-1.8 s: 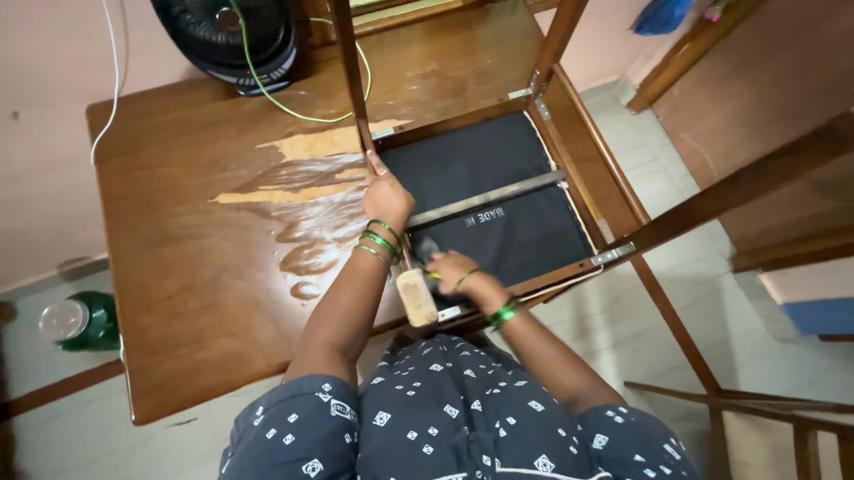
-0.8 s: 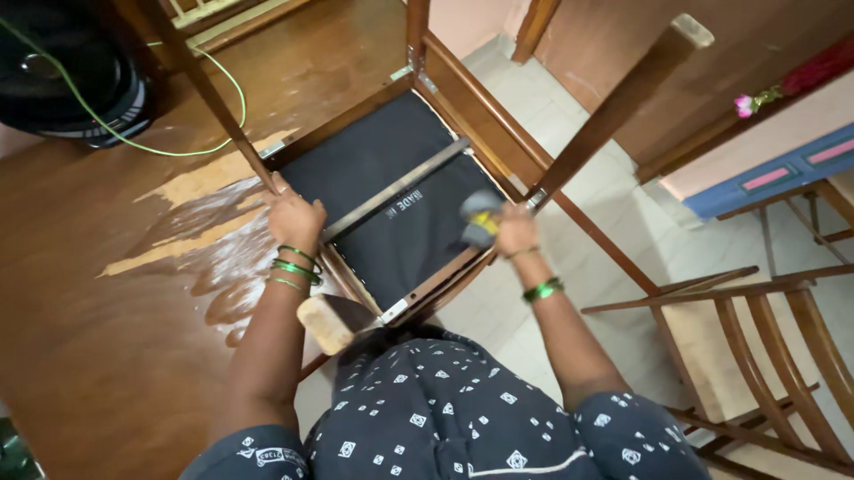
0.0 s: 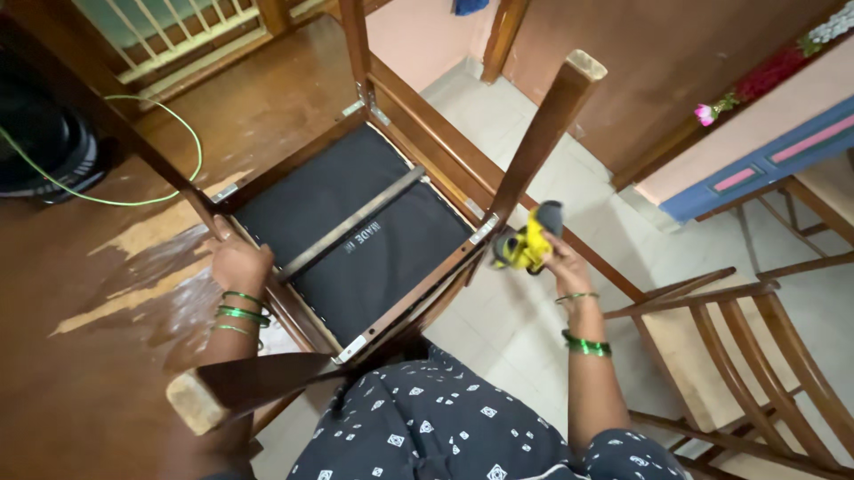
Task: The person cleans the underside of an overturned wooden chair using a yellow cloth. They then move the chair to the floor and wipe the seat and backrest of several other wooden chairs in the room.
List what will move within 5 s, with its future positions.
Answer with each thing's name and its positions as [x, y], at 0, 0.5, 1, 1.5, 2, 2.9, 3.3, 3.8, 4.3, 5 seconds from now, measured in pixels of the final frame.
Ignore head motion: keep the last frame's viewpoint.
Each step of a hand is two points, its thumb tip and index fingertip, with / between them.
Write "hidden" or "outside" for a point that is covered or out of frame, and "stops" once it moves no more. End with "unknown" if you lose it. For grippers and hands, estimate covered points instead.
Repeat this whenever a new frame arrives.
yellow and grey cloth: [528, 241] [559, 169] [495, 184] [533, 102] [543, 131] [502, 189] [528, 133] [521, 234] [463, 187] [393, 102]
left hand: [266, 250]/[210, 218] [271, 242]/[218, 213] [277, 235]/[225, 206] [275, 235]/[223, 207] [274, 236]/[221, 206] [275, 236]/[222, 209] [268, 243]/[215, 214] [270, 243]/[220, 214] [256, 246]/[202, 221] [266, 229]/[204, 210]
right hand: [536, 261]/[544, 237] [585, 184]/[605, 135] [533, 154]/[518, 146] [591, 85]/[568, 66] [509, 151]/[534, 133] [503, 164]/[515, 152] [523, 121]/[526, 113] [500, 217]/[501, 214] [437, 177]/[446, 177] [367, 91]/[378, 93]

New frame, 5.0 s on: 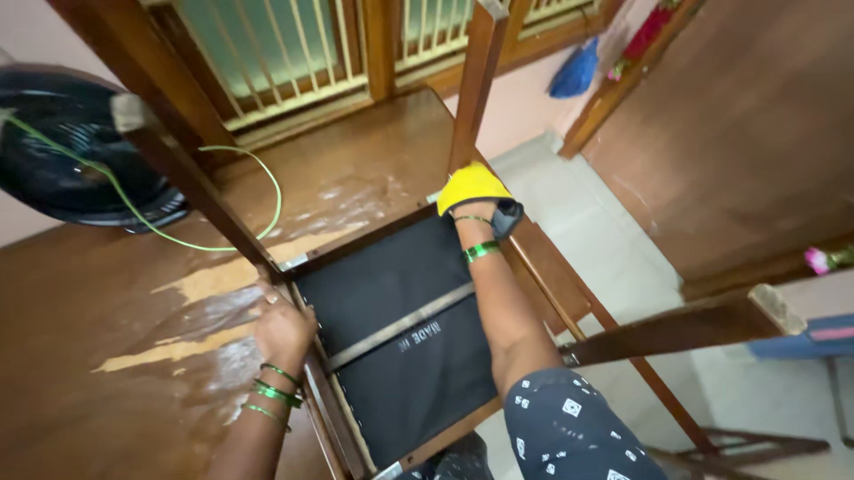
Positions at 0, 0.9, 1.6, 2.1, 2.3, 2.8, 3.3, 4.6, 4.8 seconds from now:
yellow and grey cloth: [476, 195] [510, 247] [470, 254] [446, 241] [345, 287] [441, 241] [446, 221] [388, 419] [335, 453]
left hand: [310, 307]/[252, 279] [300, 310]/[245, 279] [306, 310]/[252, 279] [309, 312]/[251, 281] [309, 312]/[251, 281] [314, 311]/[258, 282] [314, 313]/[256, 285] [274, 343]/[285, 348] [289, 399]/[294, 415]
right hand: [451, 179]/[461, 182] [480, 232]/[488, 230] [449, 264]/[459, 247] [403, 256]/[411, 246] [338, 325]/[339, 316] [426, 269]/[444, 239] [436, 244]/[444, 229] [400, 436]/[392, 401] outside/[345, 438]

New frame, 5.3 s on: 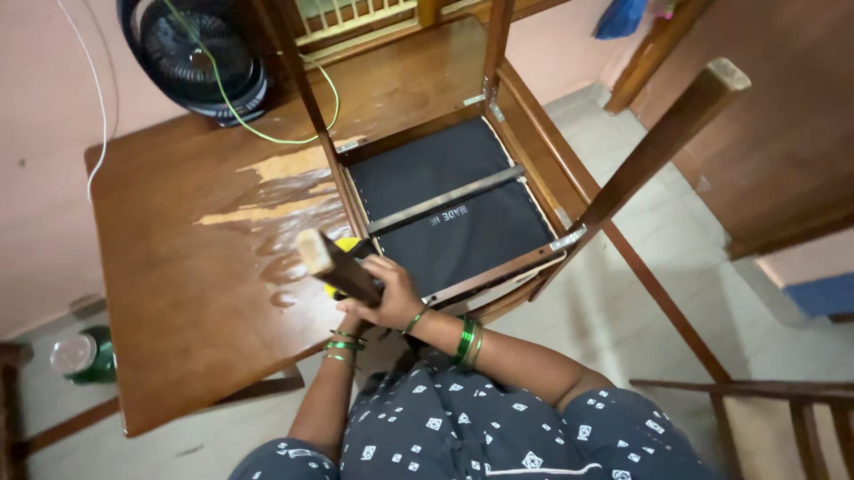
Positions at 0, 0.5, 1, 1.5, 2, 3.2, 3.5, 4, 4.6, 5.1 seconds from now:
yellow and grey cloth: [342, 260] [387, 242] [503, 263] [509, 279] [655, 320] outside outside [556, 395] [559, 384] [596, 403]
wooden chair with beige seat: [447, 207] [429, 206] [422, 244] [443, 237] [512, 265] [572, 397] [554, 375] [543, 358] [568, 374] [599, 385]
left hand: [383, 275]/[389, 265] [401, 329]/[404, 310] [408, 334]/[425, 327] [419, 269]/[406, 260] [452, 406]/[454, 381] [522, 417]/[521, 400] [545, 398]/[544, 387] [536, 375]/[533, 369] [467, 306]/[471, 276] [529, 305]/[523, 284]
right hand: [343, 307]/[356, 271] [403, 261]/[411, 251] [538, 282]/[556, 252] [550, 310]/[565, 279] [725, 368]/[716, 312] outside outside [545, 409]/[561, 378] [558, 398]/[567, 381] [611, 408]/[626, 393]

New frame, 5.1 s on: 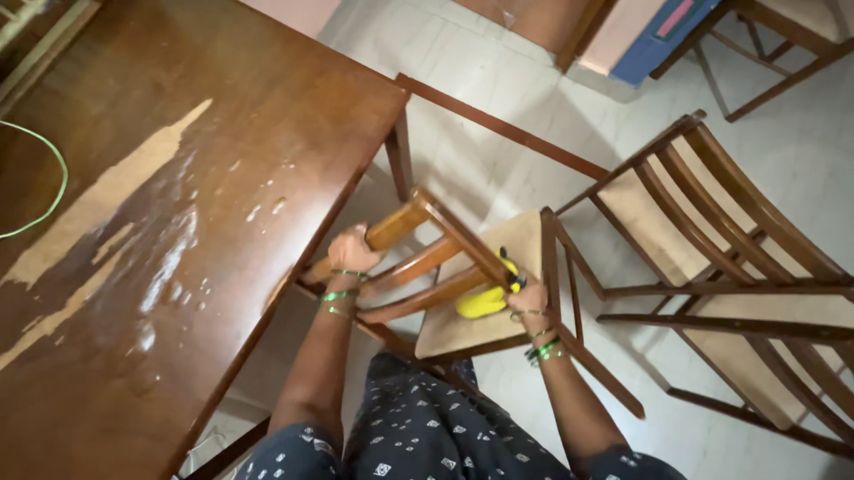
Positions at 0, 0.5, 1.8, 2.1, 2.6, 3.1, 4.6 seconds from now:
yellow and grey cloth: [490, 293] [571, 277] [631, 362] [627, 318] [611, 345] [550, 282] [780, 377]
wooden chair with beige seat: [480, 280] [524, 276] [551, 284] [549, 271] [540, 272] [505, 182] [522, 144]
wooden chair with beige seat: [674, 213] [674, 213] [674, 213] [674, 213] [674, 213] [674, 213] [798, 223]
wooden chair with beige seat: [761, 360] [761, 360] [761, 360] [761, 360] [761, 360] [761, 360] [800, 348]
left hand: [383, 251]/[368, 233] [468, 242]/[459, 225] [503, 288]/[508, 273] [510, 299]/[516, 281] [502, 347]/[497, 336] [432, 229]/[422, 208] [712, 283]/[748, 235]
right hand: [502, 290]/[508, 269] [578, 281]/[590, 261] [630, 335]/[657, 327] [642, 319]/[665, 312] [650, 346]/[631, 330] [572, 252]/[574, 248] [853, 368]/[840, 367]

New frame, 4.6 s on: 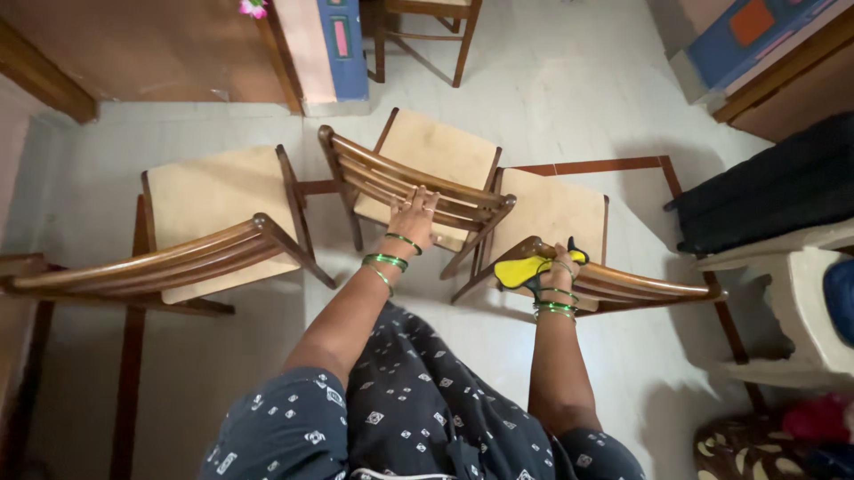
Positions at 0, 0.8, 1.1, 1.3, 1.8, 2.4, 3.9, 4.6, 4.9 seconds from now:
yellow and grey cloth: [534, 269] [602, 257] [625, 234] [626, 225] [634, 211] [687, 99] [536, 29] [531, 158] [540, 164]
wooden chair with beige seat: [430, 173] [421, 201] [428, 193] [423, 186] [441, 164] stops
wooden chair with beige seat: [550, 233] [604, 206] [635, 185] [645, 177] [658, 147] [626, 184] stops
wooden chair with beige seat: [427, 13] [427, 13] [427, 13] [427, 13] [427, 13] [427, 13] [474, 12] [494, 93] [487, 107]
left hand: [438, 238]/[435, 190] [422, 269]/[413, 254] [411, 278]/[407, 253] [384, 264]/[393, 229] [425, 203]/[407, 187] [459, 141]/[444, 113] [511, 108]/[499, 94] [531, 151]/[524, 116] [530, 161]/[517, 139]
right hand: [561, 235]/[557, 238] [636, 218]/[635, 221] [672, 193]/[661, 195] [664, 184]/[665, 188] [682, 176]/[680, 182] [698, 69]/[693, 65] [515, 9]/outside [522, 131]/[522, 122] [543, 140]/[538, 124]

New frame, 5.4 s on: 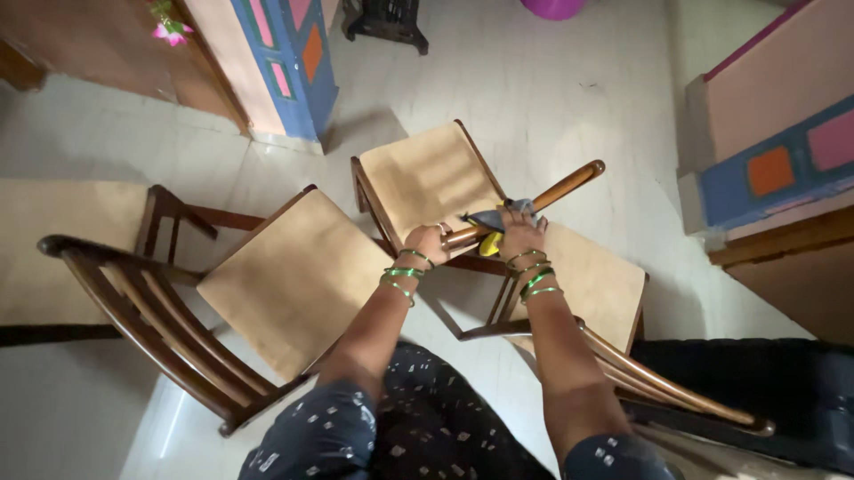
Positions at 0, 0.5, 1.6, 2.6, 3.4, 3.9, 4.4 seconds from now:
yellow and grey cloth: [498, 224] [537, 251] [523, 359] [497, 408] outside outside outside
wooden chair with beige seat: [294, 283] [294, 283] [316, 230] [409, 196] stops
wooden chair with beige seat: [430, 187] [440, 207] [456, 269] [388, 370] [385, 456] outside outside
left hand: [446, 247]/[450, 233] [367, 256]/[357, 223] [248, 228]/[250, 247] [389, 450]/[385, 426] outside outside outside
right hand: [500, 240]/[502, 205] [497, 247]/[496, 243] [473, 339]/[481, 331] [438, 419]/[431, 414] outside outside outside

